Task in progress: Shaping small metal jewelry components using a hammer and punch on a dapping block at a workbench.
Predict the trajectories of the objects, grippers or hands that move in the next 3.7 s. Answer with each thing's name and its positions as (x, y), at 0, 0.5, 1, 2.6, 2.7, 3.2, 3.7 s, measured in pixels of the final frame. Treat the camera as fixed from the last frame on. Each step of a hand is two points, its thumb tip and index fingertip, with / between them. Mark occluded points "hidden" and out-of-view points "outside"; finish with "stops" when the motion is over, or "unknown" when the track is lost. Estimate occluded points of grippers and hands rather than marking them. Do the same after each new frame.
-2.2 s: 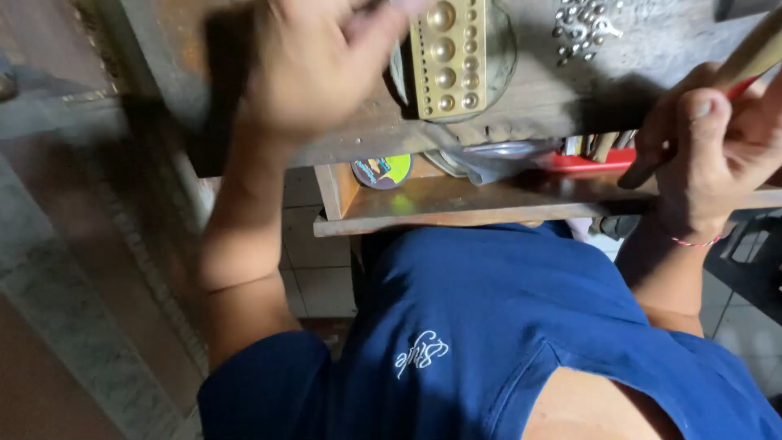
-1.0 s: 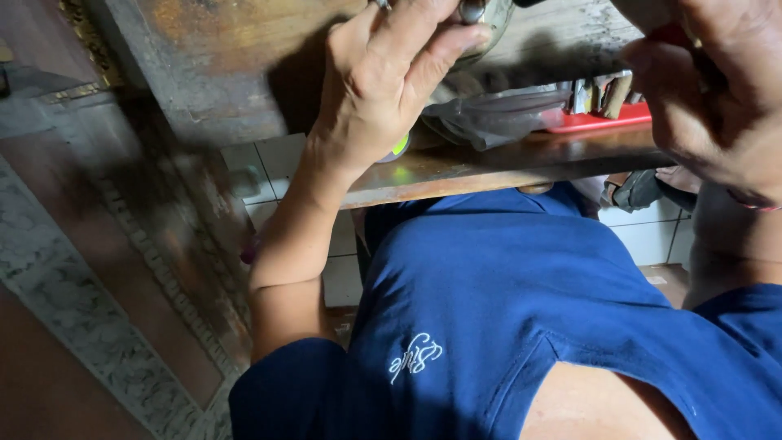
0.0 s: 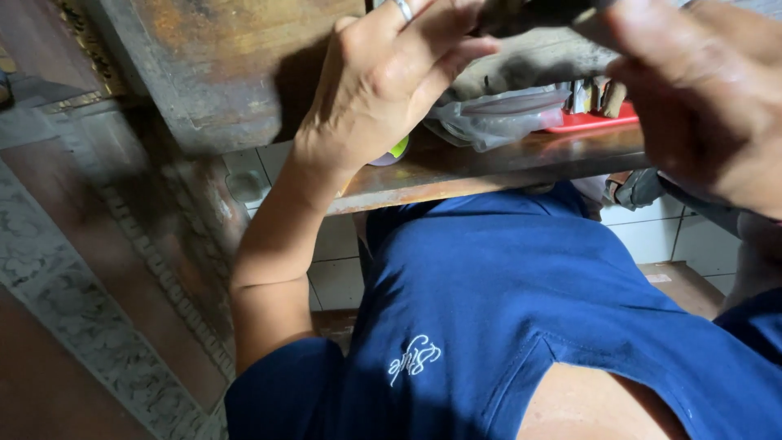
ball-peen hammer with wooden handle: (584, 20) (538, 15) (539, 18) (545, 40) (572, 19) outside outside
left hand: (493, 43)/(478, 6) outside outside outside outside (498, 1)/outside outside
right hand: (630, 53)/outside (584, 83)/(564, 16) (611, 59)/(569, 17) (571, 109)/(575, 39) (617, 65)/(603, 17) (743, 11)/outside (691, 34)/(690, 3)

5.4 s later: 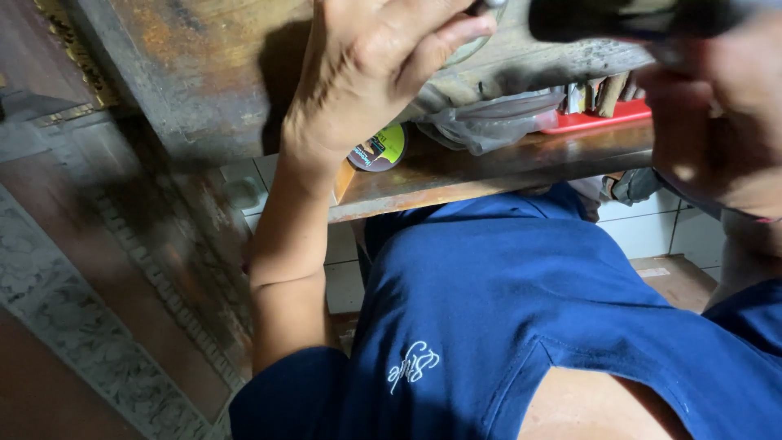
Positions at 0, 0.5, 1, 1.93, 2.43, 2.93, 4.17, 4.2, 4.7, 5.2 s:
ball-peen hammer with wooden handle: (660, 27) (580, 24) (564, 24) (647, 17) (693, 13) outside (716, 36) (711, 36) hidden hidden
steel dapping punch: hidden hidden hidden hidden hidden outside outside (490, 3) (479, 0) (479, 11)
right hand: (654, 74)/(661, 48) (633, 29)/(658, 100) (625, 47)/(613, 0) (770, 121)/outside (665, 84)/(692, 36) (690, 52)/(657, 16) (704, 95)/(769, 77) (675, 83)/(707, 57) outside outside

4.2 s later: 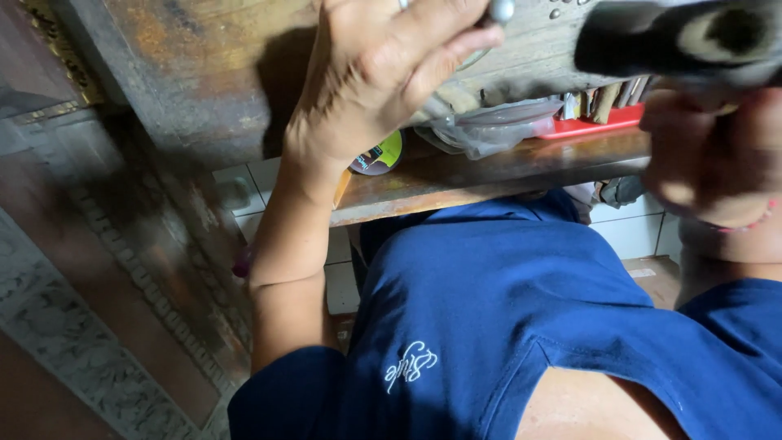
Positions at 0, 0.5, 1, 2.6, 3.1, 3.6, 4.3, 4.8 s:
ball-peen hammer with wooden handle: (709, 49) hidden hidden (602, 28) (686, 36) (662, 28) (585, 31) (581, 37)
right hand: (671, 93)/(706, 70) (726, 2)/(730, 6) outside (633, 39)/(661, 111) (671, 80)/(672, 10) (671, 47)/(640, 66) (637, 69)/(638, 12) (643, 78)/(637, 35)

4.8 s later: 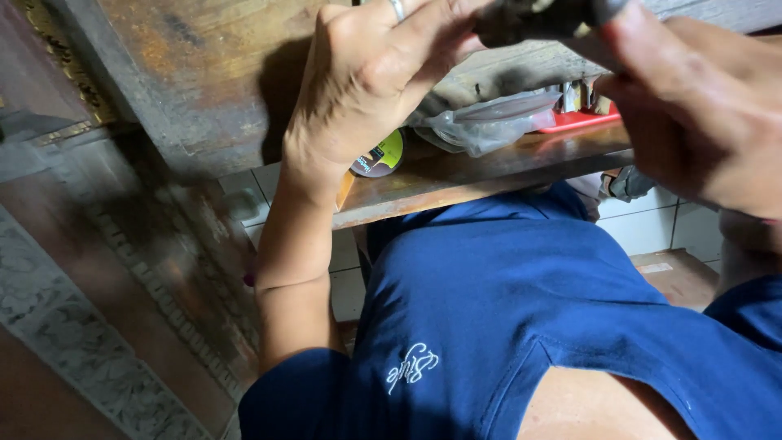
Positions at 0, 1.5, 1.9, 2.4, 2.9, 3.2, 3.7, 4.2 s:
ball-peen hammer with wooden handle: (572, 24) (559, 21) (602, 27) (691, 39) (584, 35) (581, 35) (659, 28) (631, 24)
steel dapping punch: hidden hidden (481, 24) (494, 18) (497, 17) (498, 16) (500, 15) (484, 21)
left hand: (479, 31)/outside (484, 35)/outside (483, 44)/outside (483, 35)/outside (484, 34)/outside (484, 28)/outside (490, 30)/outside (491, 44)/outside
right hand: (638, 61)/(628, 17) (615, 54)/(597, 40) (621, 58)/(599, 35) (672, 87)/(655, 87) (627, 69)/(622, 36) (624, 73)/(629, 24) (653, 69)/outside (637, 57)/(610, 55)

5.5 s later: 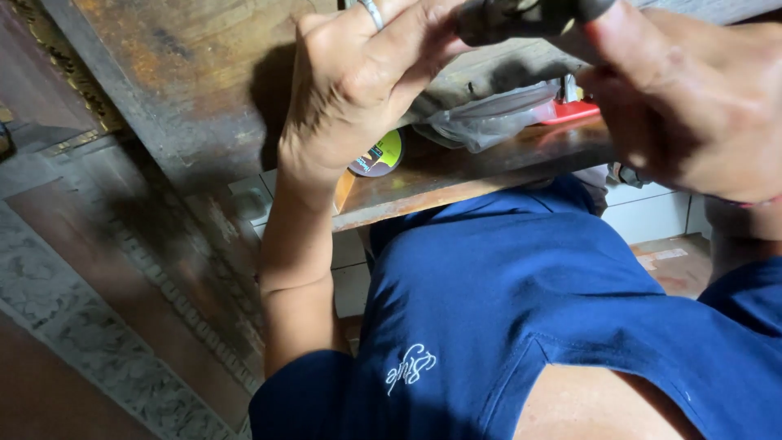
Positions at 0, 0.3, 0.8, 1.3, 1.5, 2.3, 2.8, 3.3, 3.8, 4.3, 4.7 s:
ball-peen hammer with wooden handle: (556, 22) (566, 20) (565, 16) (594, 14) (624, 9) (539, 25) (716, 41) (550, 21) (539, 26) (546, 31) (593, 16)
steel dapping punch: hidden hidden hidden (471, 18) (480, 14) (476, 10) (474, 8) hidden hidden hidden (484, 5)
left hand: (466, 37)/outside (473, 30)/outside (477, 31)/outside (475, 26)/(460, 2) (477, 35)/(461, 11) (454, 35)/outside (474, 27)/outside (464, 33)/outside (462, 37)/outside (472, 25)/outside (476, 20)/outside
right hand: (608, 64)/(613, 18) (634, 51)/(615, 42) (627, 49)/(610, 25) (639, 46)/outside (634, 37)/outside (599, 73)/(582, 12) (660, 102)/(701, 81) (605, 60)/(604, 10) (600, 77)/(583, 32) (626, 80)/(598, 40) (630, 77)/(622, 24)

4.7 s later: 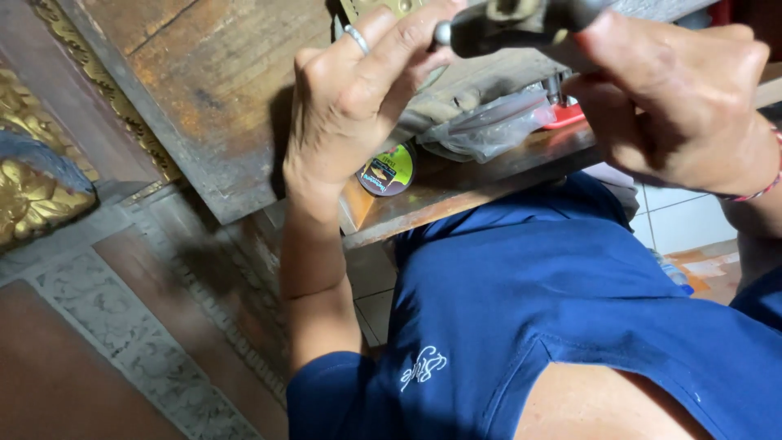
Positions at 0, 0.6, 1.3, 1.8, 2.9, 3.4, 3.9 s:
ball-peen hammer with wooden handle: (544, 29) (481, 39) (497, 40) (545, 36) (492, 40) (508, 39) (506, 46)
left hand: (438, 48)/(451, 2) (418, 40)/outside (420, 62)/(436, 15) (434, 52)/(432, 10) (425, 60)/(427, 26) (429, 59)/(429, 20) (435, 74)/(439, 27)
right hand: (590, 75)/(568, 33) (560, 57)/(519, 33) (564, 67)/(529, 43) (599, 71)/(572, 63) (567, 62)/(538, 27) (578, 61)/(540, 25) (578, 78)/(554, 45)

